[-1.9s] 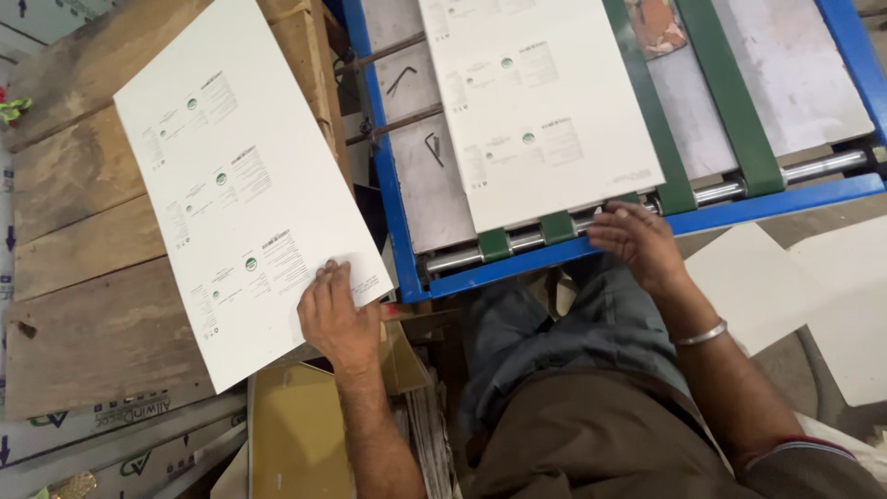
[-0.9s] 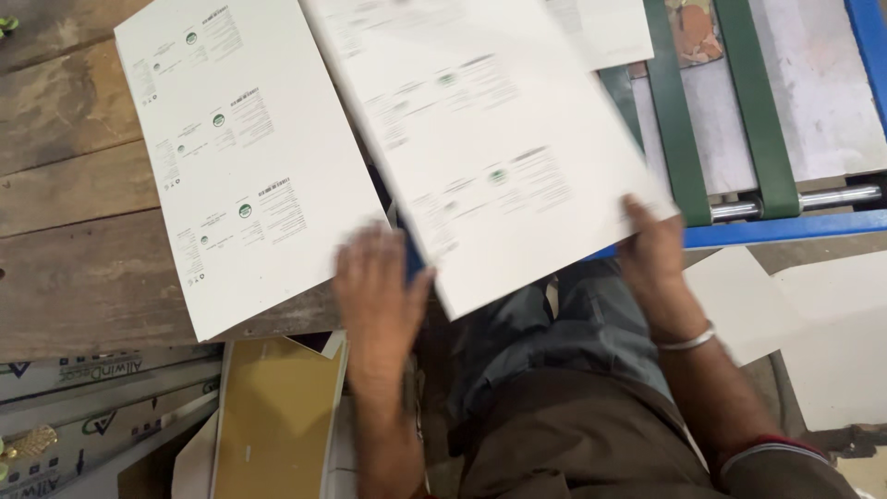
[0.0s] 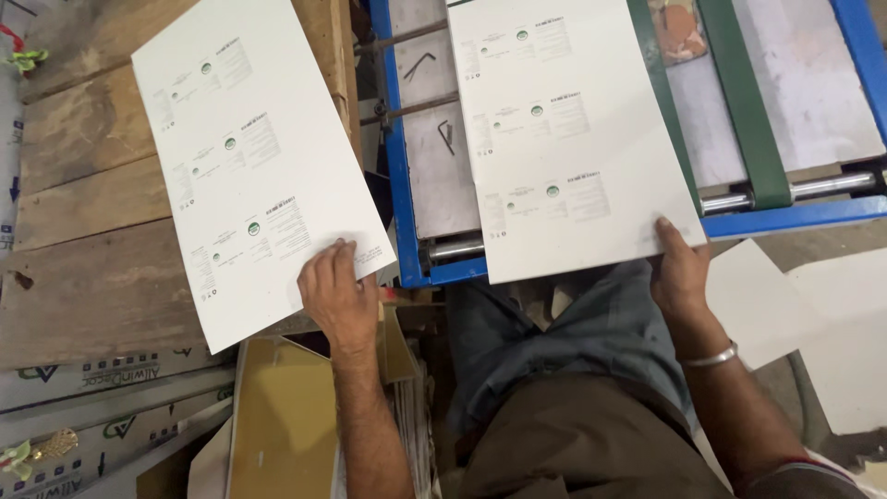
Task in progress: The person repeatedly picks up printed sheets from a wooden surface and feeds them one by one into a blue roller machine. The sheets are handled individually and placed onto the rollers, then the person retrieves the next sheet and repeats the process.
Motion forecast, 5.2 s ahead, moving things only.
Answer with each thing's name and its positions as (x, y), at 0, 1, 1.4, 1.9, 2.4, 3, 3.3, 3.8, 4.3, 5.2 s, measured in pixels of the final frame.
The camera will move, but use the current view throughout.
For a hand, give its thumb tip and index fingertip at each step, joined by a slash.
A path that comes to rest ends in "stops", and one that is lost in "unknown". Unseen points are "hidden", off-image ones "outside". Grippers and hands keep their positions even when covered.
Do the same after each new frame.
white printed sheet: (561, 122) (511, 73) (511, 73) hidden hidden hidden hidden hidden hidden hidden
white printed sheet: (256, 152) (328, 172) (505, 115) (577, 137) (559, 95) (538, 45) (538, 45) (538, 45) (538, 45) hidden
white printed sheet: hidden (245, 159) (245, 159) (245, 159) (245, 159) (249, 160) (355, 152) (572, 74) (570, 149) (542, 64)
white printed sheet: hidden hidden hidden hidden hidden hidden (245, 151) (245, 151) (245, 151) (241, 169)
left hand: (363, 255)/(348, 238) (466, 270)/(456, 229) (394, 245)/(354, 217) (355, 196)/(340, 199) (380, 253)/(371, 237) (334, 258)/(325, 233) (499, 279)/(476, 235) (363, 256)/(354, 230) (358, 254)/(358, 244) (335, 250)/(327, 225)
right hand: (663, 219)/(668, 201) (506, 258)/(483, 240) (653, 174)/(655, 152) (694, 241)/(698, 225) (658, 202)/(655, 190) (589, 216)/(574, 209) (515, 245)/(492, 240) (692, 173)/(705, 157) (693, 270)/(694, 256) (598, 225)/(581, 216)

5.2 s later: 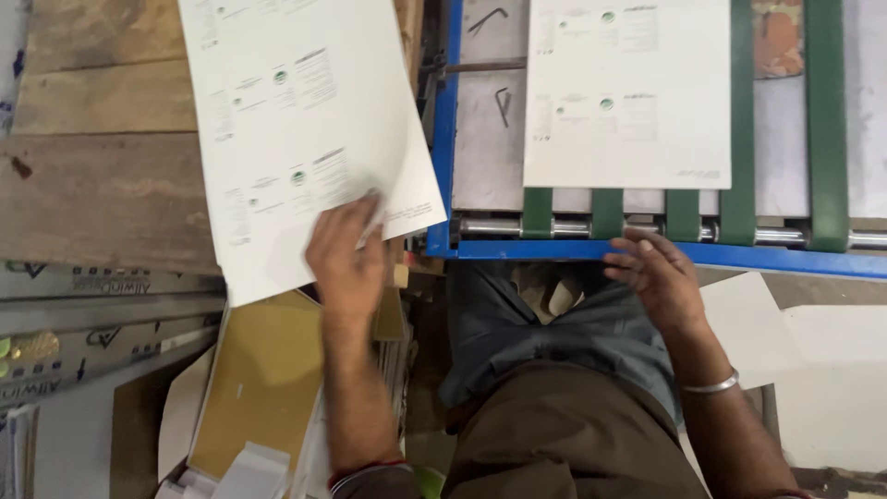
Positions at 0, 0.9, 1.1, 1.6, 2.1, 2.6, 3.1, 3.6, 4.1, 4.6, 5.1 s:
white printed sheet: (305, 111) (666, 90) (645, 139) (641, 125) (637, 52) (637, 52) (637, 52) hidden hidden hidden hidden
white printed sheet: hidden (305, 101) (305, 101) (305, 101) (305, 101) (413, 114) (663, 71) (633, 156) (640, 101) (645, 43) (645, 43)
white printed sheet: hidden hidden hidden hidden hidden (302, 89) (302, 89) (302, 89) (302, 89) (303, 95) (462, 92)
left hand: (379, 216)/(377, 188) (399, 224)/(402, 202) (400, 226)/(400, 201) (405, 229)/(393, 209) (412, 245)/(396, 210) (542, 278)/(521, 230) (403, 217)/(395, 188) (400, 228)/(397, 201) (394, 231)/(396, 208) (393, 248)/(390, 210) (560, 292)/(545, 244)
right hand: (645, 243)/(626, 229) (747, 220)/(768, 199) (725, 278)/(734, 262) (704, 271)/(706, 263) (661, 234)/(643, 228) (549, 273)/(532, 245) (729, 202)/(750, 183) (705, 311)/(708, 302) (702, 233)/(712, 216) (638, 245)/(622, 234) (566, 243)/(551, 224)

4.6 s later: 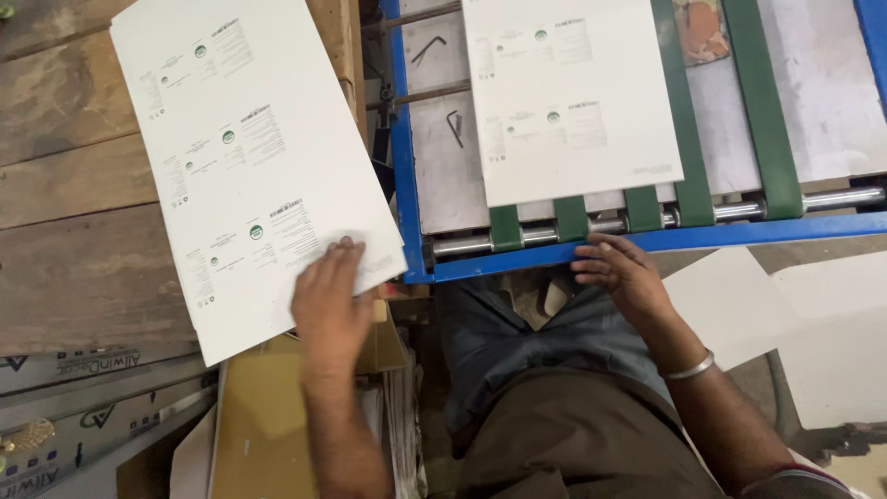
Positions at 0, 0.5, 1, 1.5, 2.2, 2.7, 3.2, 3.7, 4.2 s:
white printed sheet: (252, 152) (402, 131) (610, 97) (583, 165) (569, 67) (569, 67) (569, 67) hidden hidden
white printed sheet: hidden (225, 157) (225, 157) (225, 157) (225, 157) (365, 152) (587, 91) (581, 157) (581, 104)
left hand: (365, 284)/(356, 249) (531, 306)/(509, 262) (370, 255)/(361, 235) (368, 271)/(360, 236) (368, 275)/(363, 240) (538, 298)/(516, 250) (370, 251)/(359, 227) (363, 258)/(363, 239) (367, 267)/(364, 241)
right hand: (605, 245)/(590, 236) (533, 256)/(517, 238) (698, 215)/(711, 195) (678, 298)/(681, 287) (622, 238)/(606, 230) (535, 250)/(520, 237) (699, 200)/(708, 179) (685, 294)/(690, 280) (668, 220)/(665, 210)

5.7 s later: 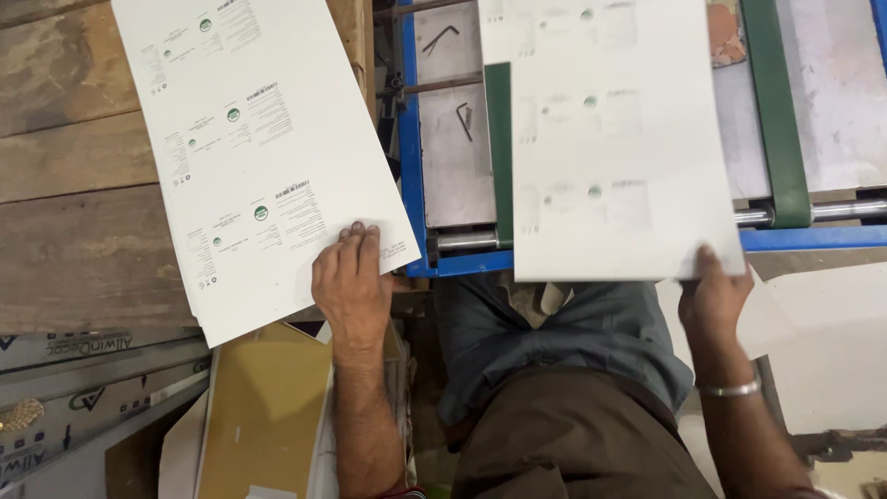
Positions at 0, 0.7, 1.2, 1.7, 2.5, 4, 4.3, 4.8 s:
white printed sheet: (618, 111) (601, 116) (596, 62) (596, 62) (596, 62) hidden hidden hidden
white printed sheet: (261, 132) (261, 132) (261, 132) (358, 153) (642, 132) (600, 108) stops
white printed sheet: hidden hidden hidden (203, 154) (203, 154) (337, 152) (493, 108) (616, 114)
left hand: (368, 256)/(372, 229) (376, 256)/(373, 229) (380, 259)/(361, 226) (476, 280)/(471, 235) (376, 239)/(377, 215) (446, 273)/(442, 232) (477, 257)/(436, 215) (375, 213)/(369, 201)
right hand: (705, 245)/(710, 231) (684, 235)/(688, 219) (646, 243)/(633, 232) (549, 280)/(525, 253) (724, 259)/(732, 241) (548, 273)/(523, 249) (623, 197)/(626, 174) (704, 246)/(707, 229)

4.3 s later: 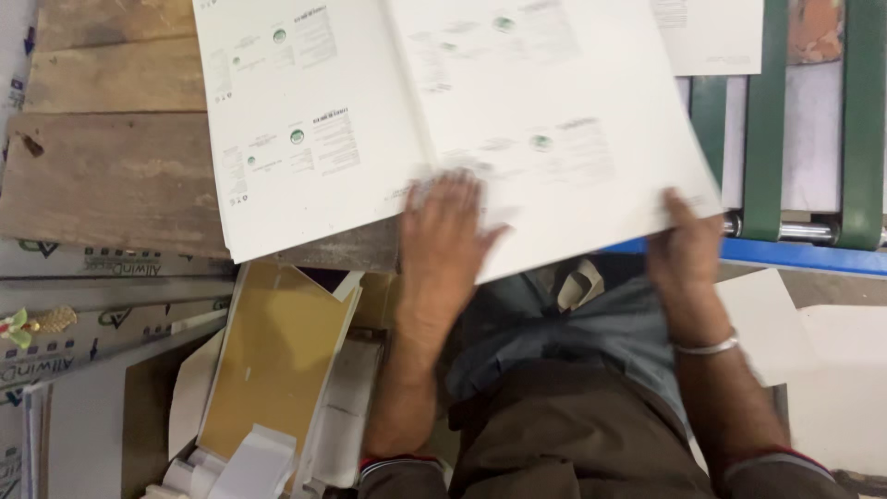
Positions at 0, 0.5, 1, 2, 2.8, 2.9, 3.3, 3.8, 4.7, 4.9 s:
white printed sheet: (547, 83) (673, 107) (653, 121) (691, 36) (691, 36) hidden hidden hidden hidden hidden
white printed sheet: (305, 83) (305, 83) (305, 83) (503, 64) (669, 129) (669, 135) (686, 86) outside stops
white printed sheet: hidden hidden hidden (350, 37) (350, 37) (350, 37) (350, 37) (350, 37) (437, 92) (536, 78)
left hand: (509, 229)/(475, 181) (416, 171)/(412, 160) (411, 221)/(412, 191) (562, 268)/(549, 224) (424, 215)/(411, 186) (420, 210)/(412, 187) (420, 216)/(413, 191) (421, 222)/(408, 194) (550, 268)/(541, 218) (490, 234)/(455, 190)
right hand: (667, 192)/(674, 170) (744, 255)/(749, 239) (724, 267)/(727, 260) (613, 225)/(604, 205) (727, 301)/(729, 289) (724, 310)/(727, 298) (728, 252)/(730, 243) (698, 234)/(687, 226) (552, 260)/(546, 218) (675, 197)/(679, 180)

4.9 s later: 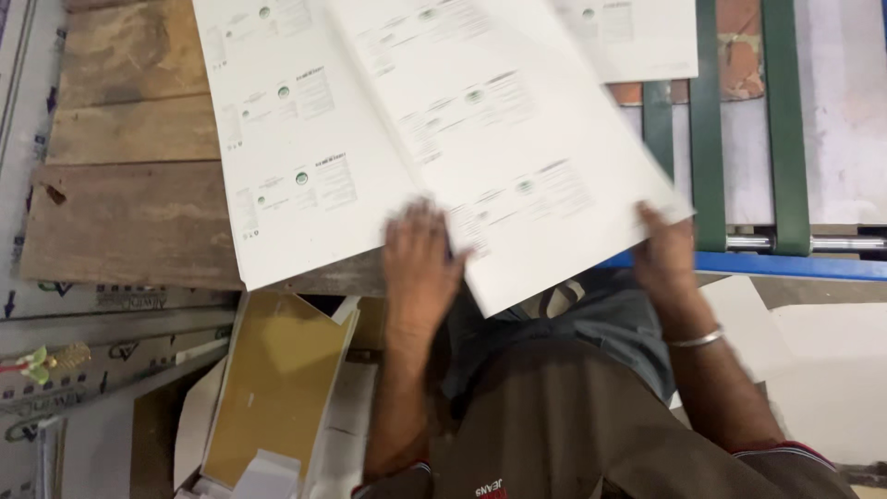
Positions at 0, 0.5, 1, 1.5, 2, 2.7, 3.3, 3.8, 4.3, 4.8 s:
white printed sheet: (506, 111) (622, 132) (624, 93) (625, 48) (625, 48) hidden hidden hidden hidden hidden
white printed sheet: (298, 118) (298, 118) (298, 118) (312, 110) (467, 103) (623, 143) (628, 97) (618, 57) stops
white printed sheet: hidden hidden hidden hidden (330, 94) (330, 94) (330, 94) (317, 107) (519, 102) (617, 120)
left hand: (474, 250)/(439, 211) (403, 231)/(401, 212) (407, 235)/(405, 214) (392, 236)/(391, 207) (515, 262)/(495, 223) (412, 233)/(399, 209) (409, 233)/(402, 213) (406, 222)/(397, 190) (444, 231)/(406, 193) (397, 228)/(393, 203)
right hand: (641, 208)/(644, 192) (702, 263)/(710, 249) (683, 214)/(699, 202) (635, 219)/(621, 212) (613, 212)/(603, 204) (704, 284)/(708, 269) (693, 216)/(699, 205) (621, 230)/(606, 220) (645, 201)/(648, 185) (697, 254)/(704, 240)

